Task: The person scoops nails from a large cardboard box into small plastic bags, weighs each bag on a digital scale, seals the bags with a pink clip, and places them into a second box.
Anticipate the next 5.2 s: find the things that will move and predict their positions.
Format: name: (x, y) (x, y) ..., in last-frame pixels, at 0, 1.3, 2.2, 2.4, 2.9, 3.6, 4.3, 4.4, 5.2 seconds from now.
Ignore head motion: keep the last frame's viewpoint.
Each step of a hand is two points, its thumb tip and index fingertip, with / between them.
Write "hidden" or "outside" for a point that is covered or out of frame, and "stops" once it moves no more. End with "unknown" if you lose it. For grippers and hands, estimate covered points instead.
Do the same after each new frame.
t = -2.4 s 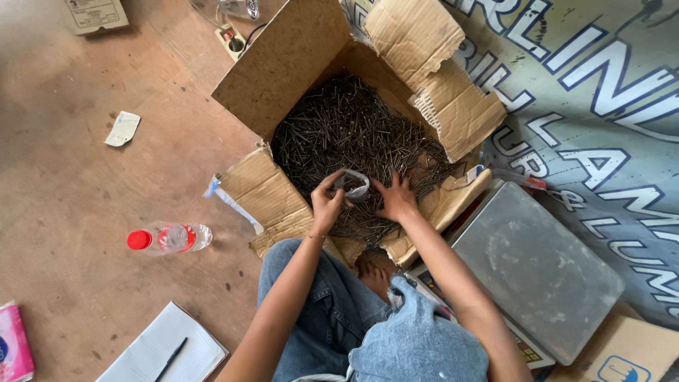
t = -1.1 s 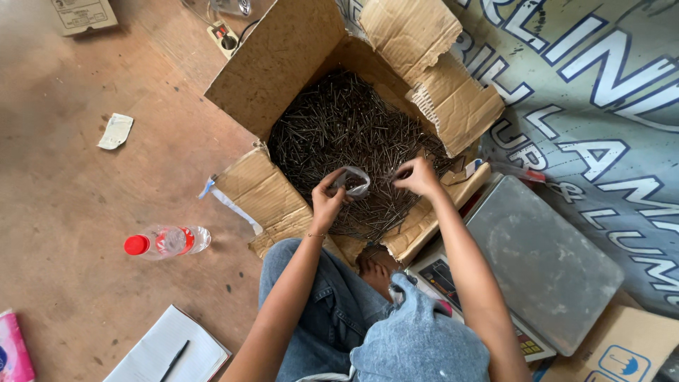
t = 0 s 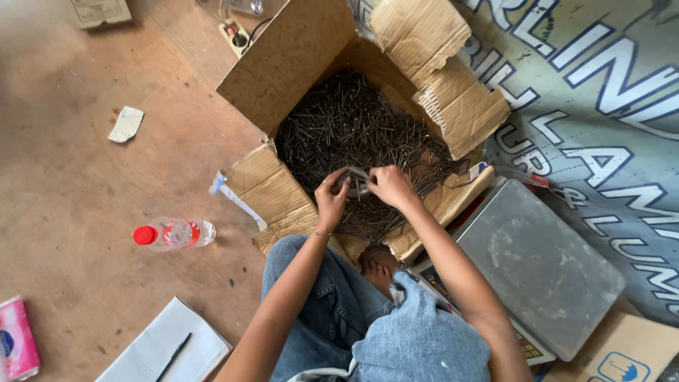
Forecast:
left hand: (349, 178)/(347, 168) (346, 184)/(345, 169) (352, 184)/(348, 168) (350, 183)/(346, 168) (347, 185)/(344, 168) (341, 184)/(345, 169) (340, 193)/(343, 178) (341, 196)/(345, 181) (339, 190)/(344, 176)
right hand: (367, 189)/(372, 187) (385, 197)/(383, 184) (360, 173)/(355, 167) (356, 176)/(350, 170) (357, 169)/(355, 165) (373, 177)/(377, 186) (356, 155)/(350, 119) (353, 158)/(348, 120) (362, 166)/(365, 146)

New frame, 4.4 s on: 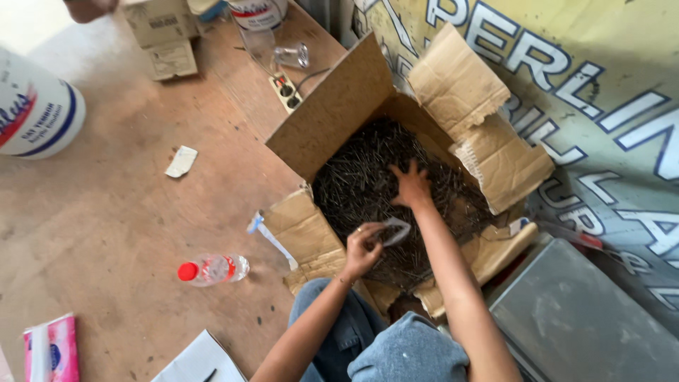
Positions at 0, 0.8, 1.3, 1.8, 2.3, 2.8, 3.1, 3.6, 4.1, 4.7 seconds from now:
bunch of nails: hidden (410, 202) (428, 216) (439, 218) (394, 228) hidden hidden hidden hidden hidden
left hand: (382, 244)/(386, 229) (380, 237)/(385, 223) (382, 229)/(386, 220) (383, 236)/(387, 220) (387, 236)/(387, 220) (383, 235)/(381, 219) (381, 236)/(392, 229) (387, 239)/(391, 220) (381, 231)/(388, 217) (380, 234)/(389, 218)
right hand: (394, 203)/(391, 166) (403, 211)/(406, 191) (427, 226)/(424, 216) (437, 224)/(433, 214) (398, 236)/(393, 227) (404, 225)/(407, 220) (410, 234)/(413, 237) (425, 218)/(422, 219) (413, 249)/(413, 219) (426, 242)/(424, 228)

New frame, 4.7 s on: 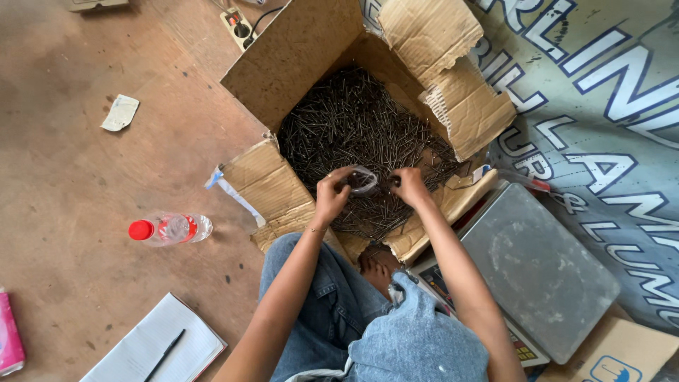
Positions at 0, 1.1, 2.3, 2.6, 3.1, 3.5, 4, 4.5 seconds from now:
small clear plastic bag: (362, 181) (360, 183) (390, 196) (491, 239) (586, 275) (567, 275) (571, 265) (553, 265)
bunch of nails: (393, 181) (362, 178) hidden hidden hidden hidden hidden hidden
left hand: (346, 186)/(355, 169) (347, 183)/(352, 167) (386, 178)/(397, 168) (492, 216)/(511, 211) (583, 245)/(596, 242) (559, 251)/(573, 244) (570, 250)/(594, 233) (549, 244)/(560, 235)
right hand: (391, 194)/(389, 181) (369, 178)/(376, 180) (416, 199)/(418, 205) (525, 238)/(533, 251) (633, 295)/(627, 305) (598, 286)/(597, 290) (611, 273)/(611, 269) (585, 275)/(588, 274)

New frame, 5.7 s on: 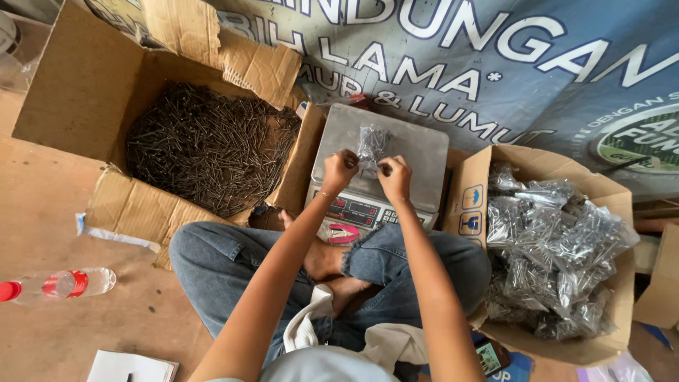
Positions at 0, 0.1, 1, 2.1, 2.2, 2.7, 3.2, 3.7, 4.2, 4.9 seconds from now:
bunch of nails: hidden hidden hidden hidden hidden (259, 160) (259, 154) (389, 159) (409, 175) (397, 165)
left hand: (357, 168)/(357, 160) (356, 172)/(355, 163) (357, 180)/(351, 152) (235, 199)/(201, 176) (238, 200)/(205, 177) (237, 199)/(206, 178) (241, 200)/(211, 180) (314, 203)/(312, 186) (364, 181)/(354, 168) (346, 181)/(335, 158)
right hand: (377, 169)/(378, 164) (378, 174)/(380, 166) (384, 180)/(387, 172) (233, 172)/(234, 147) (240, 173)/(236, 148) (249, 168)/(250, 159) (246, 154)/(250, 144) (383, 159)/(386, 148) (407, 173)/(414, 165) (402, 165)/(403, 152)

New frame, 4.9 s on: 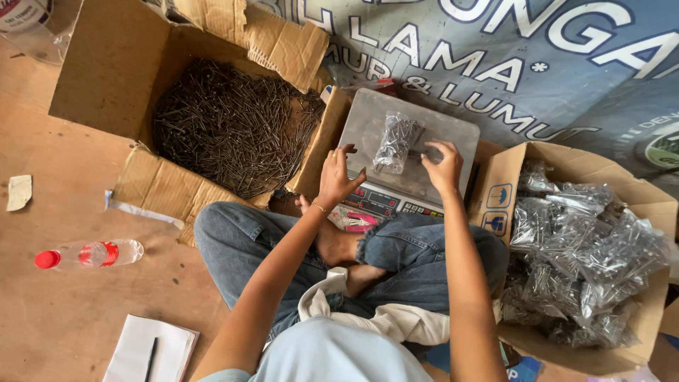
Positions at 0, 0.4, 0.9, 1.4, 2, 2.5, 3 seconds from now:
bunch of nails: hidden hidden hidden hidden hidden (264, 144) (412, 131)
left hand: (364, 170)/(353, 145) (363, 173)/(353, 147) (271, 173)/(248, 130) (217, 175)/(173, 145) (214, 175)/(190, 146) (218, 177)/(200, 146) (338, 184)/(337, 150)
right hand: (423, 156)/(426, 143) (433, 158)/(430, 149) (317, 147)/(314, 141) (251, 176)/(242, 151) (266, 167)/(259, 158) (267, 148)/(266, 136) (402, 134)/(410, 121)

